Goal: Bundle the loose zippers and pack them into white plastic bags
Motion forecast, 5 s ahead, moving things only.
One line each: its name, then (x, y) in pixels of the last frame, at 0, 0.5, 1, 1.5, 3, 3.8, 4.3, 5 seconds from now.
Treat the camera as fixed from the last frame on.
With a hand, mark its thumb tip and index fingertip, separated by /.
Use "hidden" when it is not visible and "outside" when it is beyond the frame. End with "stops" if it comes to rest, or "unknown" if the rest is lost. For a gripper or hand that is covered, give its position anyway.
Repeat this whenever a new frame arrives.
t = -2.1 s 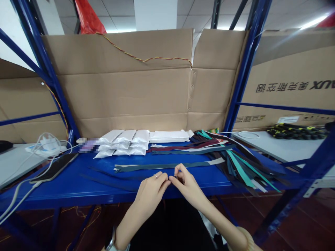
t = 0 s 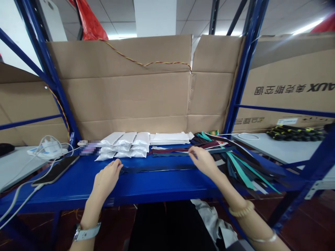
dark teal zipper: (184, 155) (193, 154) (194, 168) (197, 167) (183, 170) (150, 173) (136, 176) (133, 177)
left hand: (122, 165)/(120, 167) (132, 167)/(132, 169) (149, 166)/(152, 176) (162, 180)/(160, 188) (140, 170)/(139, 177) (114, 157)/(109, 159) (175, 185)/(172, 189) (168, 183)/(168, 188)
right hand: (191, 154)/(189, 154) (171, 156)/(170, 157) (173, 164)/(171, 166) (166, 192)/(168, 192) (192, 171)/(193, 179) (199, 165)/(206, 174) (178, 173)/(187, 189) (172, 179)/(177, 183)

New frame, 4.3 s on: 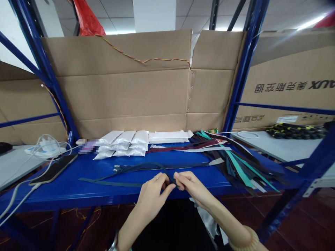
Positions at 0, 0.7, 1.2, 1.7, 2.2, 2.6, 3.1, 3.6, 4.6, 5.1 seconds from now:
dark teal zipper: (133, 176) (129, 177) (125, 179) (163, 162) (162, 173) stops
maroon zipper: (186, 148) (186, 148) (186, 148) (186, 148) (186, 148) (186, 148) (184, 148) (187, 151) (183, 161) (192, 158)
left hand: (173, 185)/(170, 188) (166, 182)/(166, 188) (162, 184)/(160, 189) (112, 170)/(106, 178) (115, 169)/(108, 178) (119, 167)/(115, 173) (127, 168)/(124, 172) (142, 171)/(141, 173) (155, 171)/(154, 180) (163, 179)/(163, 186)
right hand: (176, 172)/(185, 188) (170, 178)/(175, 182) (171, 177)/(181, 188) (217, 151)/(220, 160) (212, 154)/(216, 148) (176, 153)/(172, 149) (161, 154)/(160, 154) (164, 160)/(162, 158) (168, 175)/(167, 179) (168, 180)/(171, 191)

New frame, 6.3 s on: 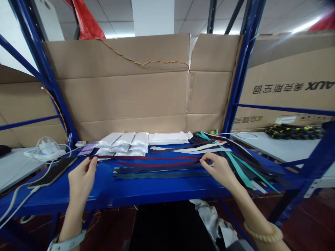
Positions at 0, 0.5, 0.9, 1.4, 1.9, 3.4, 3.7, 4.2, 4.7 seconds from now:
maroon zipper: (149, 161) (129, 176) (128, 176) (126, 177) (126, 176) (166, 172) stops
dark brown zipper: (187, 147) (187, 147) (187, 147) (187, 147) (187, 147) (187, 147) (187, 147) (186, 147) (188, 155)
left hand: (98, 160)/(97, 167) (153, 173)/(153, 177) (164, 181)/(164, 187) (164, 181)/(166, 186) (159, 183)/(162, 184) (117, 168)/(114, 170) (119, 168)/(116, 170) (127, 169)/(126, 171) (137, 168)/(136, 175)
right hand: (202, 161)/(203, 165) (180, 167)/(180, 180) (174, 175)/(172, 188) (169, 179)/(174, 182) (168, 181)/(174, 194) (214, 155)/(215, 155) (191, 154)/(189, 154) (162, 151)/(165, 149) (170, 155)/(169, 156)

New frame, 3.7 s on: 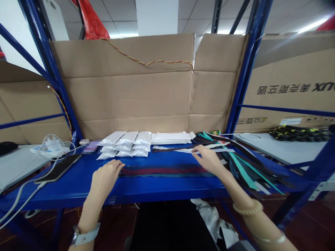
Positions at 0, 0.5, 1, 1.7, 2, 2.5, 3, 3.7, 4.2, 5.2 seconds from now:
dark brown zipper: (188, 146) (189, 146) (192, 153) (197, 164) (198, 164) (203, 162) (173, 161) (146, 170) (132, 177) (135, 173)
left hand: (123, 165)/(120, 167) (131, 166)/(129, 169) (140, 165)/(140, 172) (162, 175)/(162, 184) (166, 182)/(165, 186) (167, 180)/(165, 186) (118, 158)/(115, 163) (138, 163)/(136, 163) (169, 181)/(169, 185) (168, 181)/(166, 186)
right hand: (194, 153)/(192, 153) (165, 150)/(167, 148) (173, 153)/(172, 155) (169, 189)/(167, 189) (168, 187)/(168, 191) (177, 185)/(179, 193) (203, 163)/(208, 171) (187, 166)/(192, 178) (177, 174)/(179, 190) (174, 178)/(183, 188)

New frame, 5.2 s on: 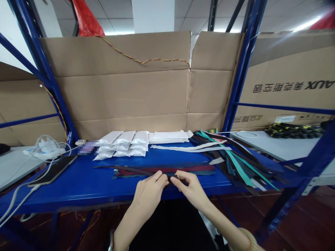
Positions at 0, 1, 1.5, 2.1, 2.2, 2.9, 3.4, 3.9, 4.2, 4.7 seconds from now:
dark brown zipper: (131, 174) (168, 158) (165, 167) stops
light grey zipper: (191, 151) (191, 151) (191, 151) (191, 151) (192, 151) (193, 169) (199, 167) (199, 168) (199, 167) (185, 164)
left hand: (166, 181)/(164, 185) (120, 165)/(118, 168) (125, 166)/(123, 169) (131, 167)/(130, 170) (132, 168)/(131, 170) (151, 168)/(148, 178) (164, 179)/(163, 186) (164, 181)/(163, 187) (164, 181)/(161, 188) (136, 167)/(134, 173)
right hand: (172, 178)/(180, 187) (219, 150)/(222, 159) (190, 149)/(189, 151) (161, 145)/(162, 143) (162, 145)/(164, 144) (167, 166)/(166, 168) (170, 183)/(169, 187) (170, 183)/(172, 190) (172, 183)/(174, 190) (195, 164)/(197, 171)

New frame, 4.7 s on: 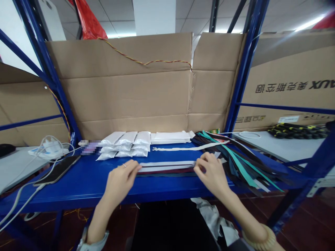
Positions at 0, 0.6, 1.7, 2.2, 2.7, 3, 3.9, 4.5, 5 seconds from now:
light grey zipper: (187, 165) (157, 163) (127, 178) (128, 179) (169, 160) (168, 163) (166, 171) stops
white zipper: (191, 149) (191, 149) (191, 149) (191, 149) (191, 149) (191, 149) (191, 150) (187, 161) (184, 164)
left hand: (139, 167)/(137, 173) (110, 161)/(106, 166) (169, 184)/(167, 189) (169, 186)/(166, 190) (118, 165)/(119, 167) (119, 164)/(117, 167) (135, 167)/(133, 171) (155, 174)/(153, 170) (155, 181)/(161, 176)
right hand: (197, 165)/(200, 171) (208, 160)/(212, 166) (172, 183)/(174, 188) (173, 182)/(178, 189) (215, 154)/(219, 160) (213, 154)/(218, 159) (167, 151)/(168, 153) (170, 167)/(171, 171) (140, 212)/(133, 196)

